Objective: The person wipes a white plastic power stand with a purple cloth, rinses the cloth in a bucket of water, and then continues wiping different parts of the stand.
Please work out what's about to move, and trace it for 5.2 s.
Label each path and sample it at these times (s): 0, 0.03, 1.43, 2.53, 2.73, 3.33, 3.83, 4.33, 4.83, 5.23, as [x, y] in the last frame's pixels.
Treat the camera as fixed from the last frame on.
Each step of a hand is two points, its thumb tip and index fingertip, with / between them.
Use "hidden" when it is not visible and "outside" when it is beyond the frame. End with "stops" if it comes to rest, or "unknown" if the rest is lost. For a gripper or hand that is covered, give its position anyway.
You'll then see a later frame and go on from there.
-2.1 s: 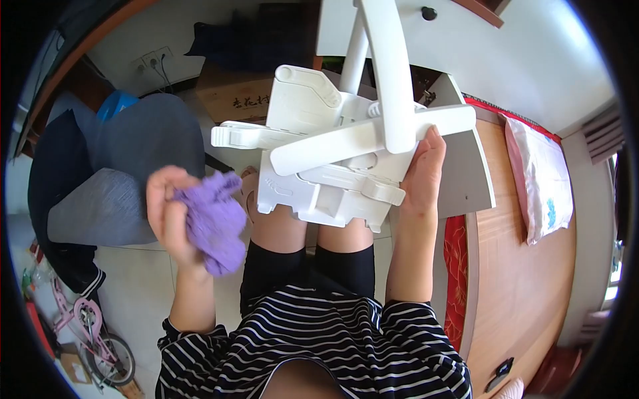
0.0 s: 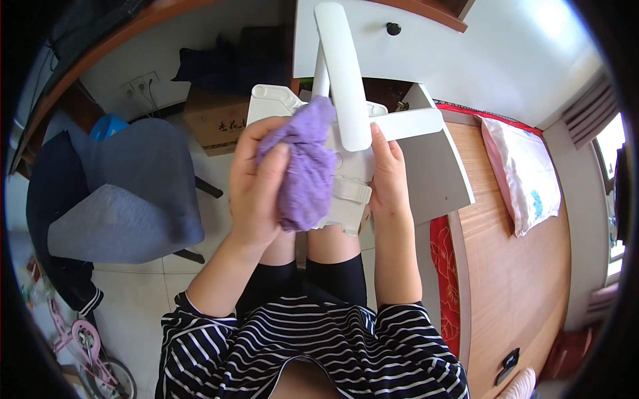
white plastic lamp and power stand: [344, 150] [350, 146] [304, 140] [289, 135] [289, 137] [295, 139] [311, 146] [318, 145] stops
purple cloth: [305, 168] [318, 163] [354, 134] [397, 197] [366, 159] [341, 165] [346, 111] [371, 83] [356, 112] [360, 88]
left hand: [269, 150]/[274, 124] [288, 151]/[291, 125] [244, 147]/[263, 137] [238, 143]/[244, 133] [237, 143]/[245, 134] [245, 144]/[246, 133] [268, 149]/[260, 138] stops
right hand: [370, 127]/[356, 124] [371, 126]/[357, 122] [372, 142]/[377, 120] [445, 186]/[448, 161] [399, 135]/[417, 116] [330, 170]/[343, 133] [358, 155]/[348, 118] [383, 125]/[370, 92] [369, 146]/[349, 129] [370, 129]/[350, 98]

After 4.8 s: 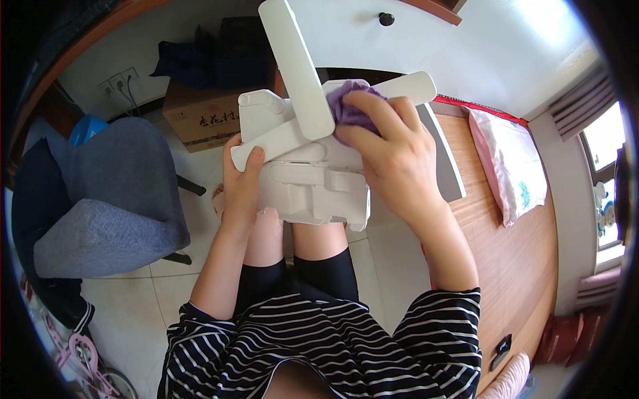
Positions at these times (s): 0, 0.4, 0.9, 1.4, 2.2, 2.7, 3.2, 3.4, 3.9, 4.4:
white plastic lamp and power stand: [305, 145] [305, 141] [305, 140] [294, 135] [310, 149] [320, 149] [326, 155] [312, 150] stops
purple cloth: [349, 108] [355, 82] [351, 119] [324, 142] [355, 82] [392, 132] [434, 132] [445, 144] [368, 132] [406, 133]
left hand: [253, 148]/[241, 136] [254, 147]/[242, 136] [251, 145]/[240, 134] [246, 139]/[238, 134] [254, 150]/[242, 136] [266, 147]/[251, 130] [271, 152]/[254, 130] [256, 152]/[243, 134] [255, 156]/[243, 137] [257, 157]/[243, 136]
right hand: [363, 144]/[343, 126] [364, 126]/[344, 93] [364, 152]/[339, 129] [339, 156]/[326, 135] [377, 120]/[369, 86] [387, 103]/[398, 86] [443, 83]/[437, 93] [490, 93]/[478, 86] [369, 123]/[379, 107] [400, 84]/[402, 95]

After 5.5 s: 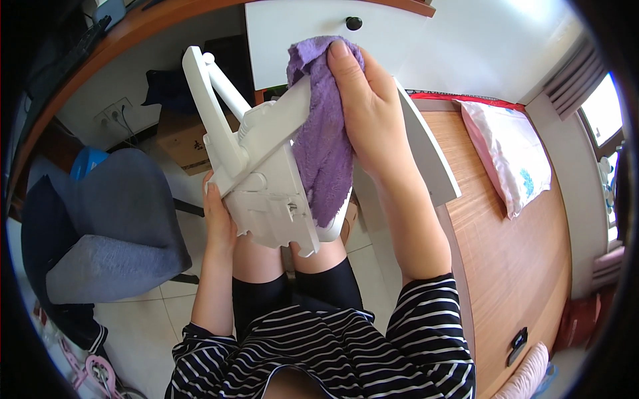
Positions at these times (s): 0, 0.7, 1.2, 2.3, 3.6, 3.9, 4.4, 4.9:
white plastic lamp and power stand: [265, 165] [249, 161] [269, 166] [254, 170] [270, 160] [264, 164] [263, 167] [267, 169]
purple cloth: [321, 130] [282, 168] [307, 221] [334, 225] [333, 236] [333, 239] [369, 216] [317, 223]
left hand: [206, 182]/[213, 167] [205, 177]/[222, 164] [202, 176]/[220, 162] [199, 170]/[222, 162] [259, 224]/[292, 215] [258, 218]/[281, 201] [263, 217]/[281, 204] [265, 216]/[285, 204]
right hand: [324, 48]/[307, 63] [277, 162]/[281, 143] [308, 237]/[305, 217] [318, 200]/[316, 188] [334, 200]/[326, 189] [330, 208]/[326, 193] [377, 211]/[389, 175] [320, 228]/[340, 203]

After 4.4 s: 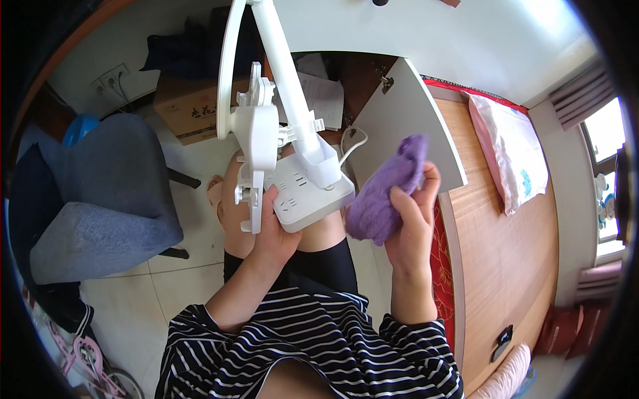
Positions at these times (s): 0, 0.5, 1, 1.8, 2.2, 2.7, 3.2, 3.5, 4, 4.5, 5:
white plastic lamp and power stand: [270, 135] [273, 138] [279, 142] [286, 146] [282, 143] [283, 144] [290, 143] [287, 140] [279, 132] [284, 140] [288, 141]
purple cloth: [384, 195] [326, 198] [292, 244] [278, 235] [280, 254] [280, 246] [290, 252] [285, 255] [304, 173] [303, 186] [302, 198]
left hand: [266, 188]/[286, 177] [268, 188]/[290, 177] [270, 194]/[291, 185] [268, 201]/[282, 181] [256, 193]/[272, 181] [259, 195]/[269, 180] [256, 188]/[274, 177] [268, 202]/[279, 179] [265, 184]/[281, 172] [261, 184]/[275, 172] [261, 195]/[274, 178]
right hand: [395, 191]/[407, 155] [329, 204]/[353, 179] [305, 221]/[303, 204] [278, 210]/[277, 194] [280, 239]/[279, 228] [270, 196]/[270, 188] [293, 228]/[293, 218] [292, 237]/[288, 221] [295, 224]/[289, 194] [264, 193]/[265, 177] [276, 241]/[281, 225]

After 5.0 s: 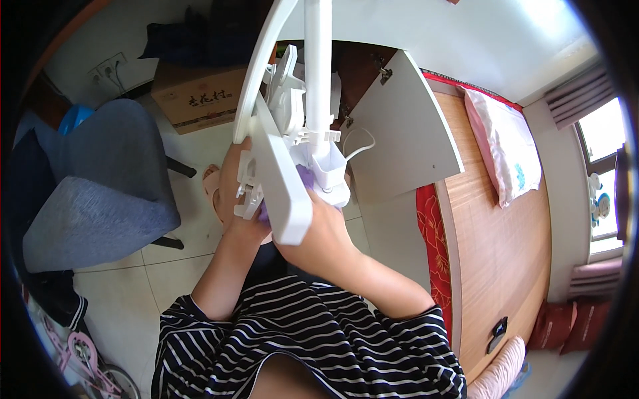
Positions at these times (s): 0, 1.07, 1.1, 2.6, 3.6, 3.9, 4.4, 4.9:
white plastic lamp and power stand: [290, 125] [283, 129] [283, 129] [248, 114] [262, 99] [249, 102] [262, 104] [262, 107]
purple cloth: [304, 180] [342, 190] [345, 189] [345, 141] [314, 150] [296, 179] [302, 182] [294, 204]
left hand: [262, 177]/[274, 161] [260, 170]/[273, 164] [261, 170]/[274, 164] [245, 162]/[255, 155] [245, 161]/[256, 156] [242, 164]/[257, 160] stops
right hand: [277, 223]/[283, 206] [345, 206]/[347, 179] [347, 203]/[350, 176] [354, 130]/[346, 121] [308, 161]/[314, 142] [297, 195]/[300, 171] [297, 194]/[303, 172] [301, 217]/[286, 199]

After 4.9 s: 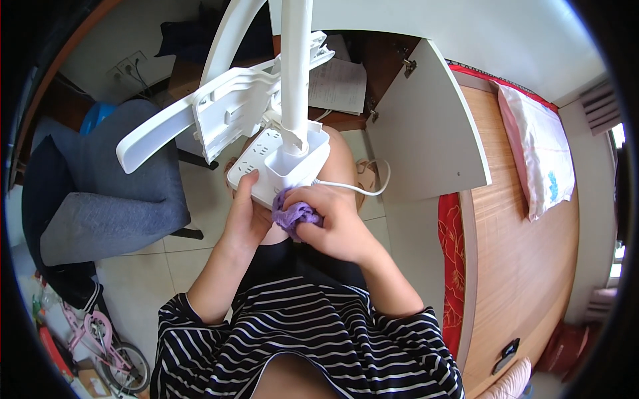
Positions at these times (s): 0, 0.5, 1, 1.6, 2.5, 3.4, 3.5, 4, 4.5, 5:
white plastic lamp and power stand: [270, 105] [263, 102] [276, 110] [278, 105] [289, 115] [259, 102] [266, 100] [270, 104] [267, 105] [285, 113]
purple cloth: [294, 213] [314, 187] [287, 210] [299, 202] [319, 186] [312, 157] [313, 132] [294, 133] [297, 134] [304, 136]
left hand: [247, 171]/[268, 164] [250, 170]/[268, 163] [254, 171]/[272, 166] [255, 169]/[274, 163] [232, 162]/[250, 159] [234, 121]/[247, 129] [239, 118]/[251, 128] [241, 121]/[251, 130] [237, 120]/[253, 130] [237, 123]/[247, 132]
right hand: [301, 227]/[286, 207] [316, 187]/[327, 163] [286, 217]/[287, 199] [300, 208]/[302, 190] [315, 163]/[309, 153] [317, 149]/[318, 134] [315, 134]/[318, 120] [289, 141]/[278, 124] [304, 143]/[303, 130] [305, 135]/[307, 119]

